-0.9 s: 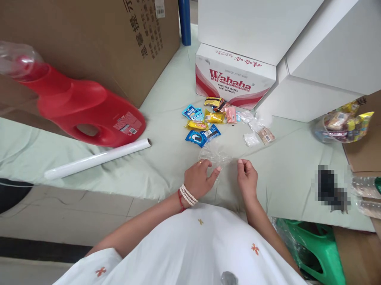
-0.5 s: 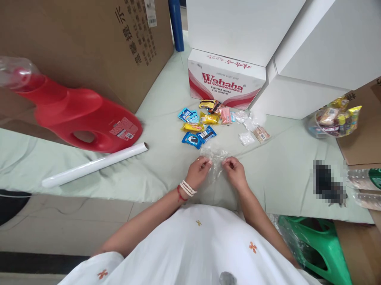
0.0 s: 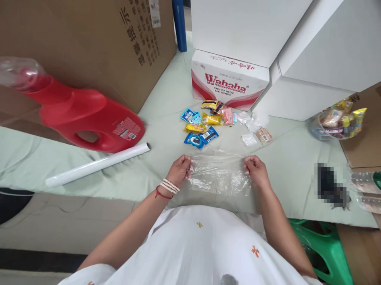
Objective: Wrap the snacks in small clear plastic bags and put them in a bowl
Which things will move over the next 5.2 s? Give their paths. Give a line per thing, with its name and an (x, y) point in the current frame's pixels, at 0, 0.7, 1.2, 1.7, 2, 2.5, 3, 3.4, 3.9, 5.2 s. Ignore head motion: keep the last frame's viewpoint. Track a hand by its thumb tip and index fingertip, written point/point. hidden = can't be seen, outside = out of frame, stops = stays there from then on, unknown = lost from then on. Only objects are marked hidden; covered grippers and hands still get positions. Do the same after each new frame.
clear plastic wrap sheet: (218, 173) (227, 181) (226, 177) stops
pink snack packet: (227, 116) (227, 116) (227, 116) (235, 129) (223, 104) (206, 105) (206, 105) (236, 130) (228, 170) (215, 172)
yellow and brown snack packet: (209, 105) (209, 105) (209, 105) (209, 105) (209, 105) (204, 108) (204, 109) (225, 131) (218, 172) (213, 166)
left hand: (193, 157)/(190, 162) (210, 147)/(207, 151) (210, 170)/(213, 161) (207, 177)/(207, 162) (206, 177)/(207, 161) (206, 176)/(207, 162) (206, 176)/(207, 163) (206, 177)/(205, 162) (205, 177)/(204, 161) (204, 169)/(207, 155)
right hand: (244, 159)/(247, 161) (252, 173)/(253, 175) (241, 129)/(241, 131) (235, 133)/(238, 131) (224, 106)/(226, 104) (209, 112)/(210, 103) (209, 113)/(210, 104) (231, 139)/(234, 135) (226, 174)/(227, 171) (218, 175)/(213, 172)

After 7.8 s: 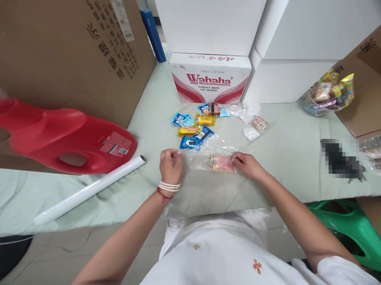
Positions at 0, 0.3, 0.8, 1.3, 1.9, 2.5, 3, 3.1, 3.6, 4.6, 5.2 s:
clear plastic wrap sheet: (213, 161) (222, 160) (223, 160) (224, 159) (227, 160) (224, 162) (223, 164) (222, 165) (233, 161) (223, 162) (239, 158)
pink snack packet: (223, 163) (223, 164) (223, 163) (216, 162) (223, 162) (216, 162) (215, 164) (214, 164) (216, 164) (221, 162) hidden
yellow and brown snack packet: (212, 163) (213, 165) (215, 169) (215, 168) (222, 170) (211, 171) (211, 172) (211, 172) (211, 168) (211, 158) (239, 159)
left hand: (178, 154)/(178, 155) (215, 174)/(214, 161) (205, 152)/(204, 157) (205, 165)/(211, 157) (216, 167)/(220, 163) (194, 148)/(188, 138) (203, 163)/(198, 159) (202, 163)/(196, 164) (223, 164)/(228, 159) (217, 162)/(213, 156) (220, 173)/(218, 154)
right hand: (234, 160)/(233, 163) (234, 161)/(234, 164) (242, 150)/(239, 153) (220, 164)/(213, 159) (220, 142)/(220, 142) (223, 174)/(210, 167) (221, 174)/(209, 169) (220, 173)/(208, 170) (226, 182)/(217, 179) (233, 164)/(232, 165) (250, 158)/(249, 155)

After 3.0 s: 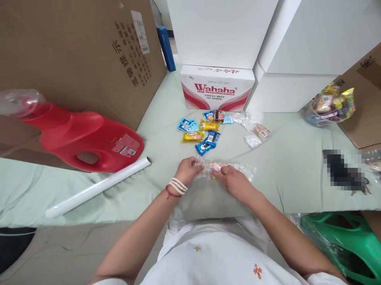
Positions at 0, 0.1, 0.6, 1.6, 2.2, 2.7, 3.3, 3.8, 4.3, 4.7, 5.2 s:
clear plastic wrap sheet: (225, 169) (224, 170) (235, 166) (225, 167) (241, 164) (285, 114) (279, 116) stops
clear plastic wrap sheet: (252, 141) (252, 141) (252, 141) (252, 141) (252, 141) (252, 141) (252, 141) (242, 159) (236, 173) (230, 169) (224, 170)
yellow and brown snack packet: (213, 177) (213, 177) (213, 172) (213, 163) (241, 165) (285, 114) (279, 116) stops
left hand: (206, 167)/(202, 163) (205, 167)/(199, 167) (225, 169)/(230, 165) (220, 166)/(215, 161) (222, 178)/(221, 159) unknown
right hand: (222, 179)/(211, 174) (222, 178)/(210, 174) (228, 186)/(219, 183) (234, 170)/(234, 170) (252, 165)/(251, 161) (288, 116)/(290, 115) (262, 123)/(259, 123) (244, 156)/(240, 156) (258, 167)/(257, 167) (228, 174)/(229, 177) (238, 177)/(238, 181)

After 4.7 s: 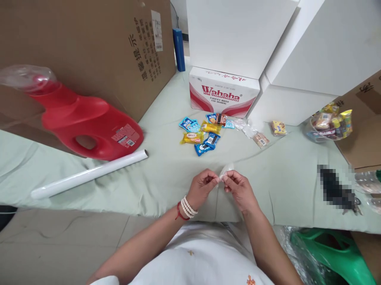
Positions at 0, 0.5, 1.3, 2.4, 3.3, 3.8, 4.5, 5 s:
clear plastic wrap sheet: (226, 172) (219, 172) (221, 169) (215, 176) (216, 172) (225, 177) (229, 190) (223, 182)
left hand: (220, 178)/(216, 182) (203, 160)/(198, 166) (205, 164)/(200, 158) (215, 174)/(208, 183) (205, 163)/(205, 175) (197, 170)/(198, 170) (208, 166)/(209, 172) (195, 160)/(192, 156)
right hand: (223, 176)/(224, 179) (232, 181)/(232, 185) (230, 176)/(231, 179) (249, 163)/(246, 162) (230, 179)/(226, 183) (259, 191)/(256, 197) (263, 200)/(255, 187) (244, 161)/(246, 168)

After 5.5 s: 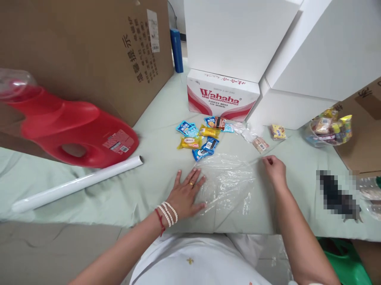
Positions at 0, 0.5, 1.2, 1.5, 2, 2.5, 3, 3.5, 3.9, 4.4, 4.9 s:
dark blue cookie packet: (201, 154) (201, 154) (204, 154) (231, 151) (213, 187) (212, 185) (215, 184) (215, 184) (215, 184) (211, 189) (211, 183)
dark blue cookie packet with barcode: (210, 146) (208, 145) (211, 149) (241, 149) (221, 181) (217, 181) (227, 185) (226, 183) (227, 184) (216, 185) (218, 186)
left hand: (205, 203)/(206, 178) (207, 222)/(207, 186) (204, 211)/(206, 188) (208, 202)/(206, 179) (201, 195)/(200, 174) (201, 195)/(200, 175) (180, 203)/(197, 186) (181, 216)/(202, 199) (193, 197)/(198, 193) (179, 203)/(198, 187) (195, 214)/(199, 193)
right hand: (261, 158)/(261, 160) (215, 147)/(205, 145) (212, 156)/(210, 149) (233, 159)/(236, 153) (223, 191)/(215, 176) (217, 190)/(214, 177) (237, 219)/(232, 210) (235, 181)/(231, 184) (232, 189)/(225, 177) (220, 191)/(213, 179) (237, 221)/(230, 203)

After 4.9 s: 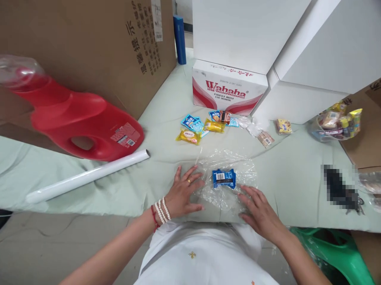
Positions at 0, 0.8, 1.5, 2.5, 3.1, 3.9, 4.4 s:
clear plastic wrap sheet: (226, 182) (217, 170) (225, 170) (224, 172) (228, 169) (219, 184) (219, 185)
dark blue cookie packet: (218, 176) (221, 176) (220, 178) (229, 183) (231, 179) hidden hidden
left hand: (203, 205)/(205, 186) (193, 168)/(191, 171) (215, 170)/(215, 172) (216, 172)/(216, 176) (218, 172)/(218, 175) (198, 190)/(205, 193) (205, 192)/(199, 189)
right hand: (244, 212)/(237, 195) (234, 170)/(235, 177) (230, 172)/(227, 168) (235, 170)/(230, 170) (228, 154)/(224, 142) (226, 186)/(219, 190) (228, 185)/(219, 190)

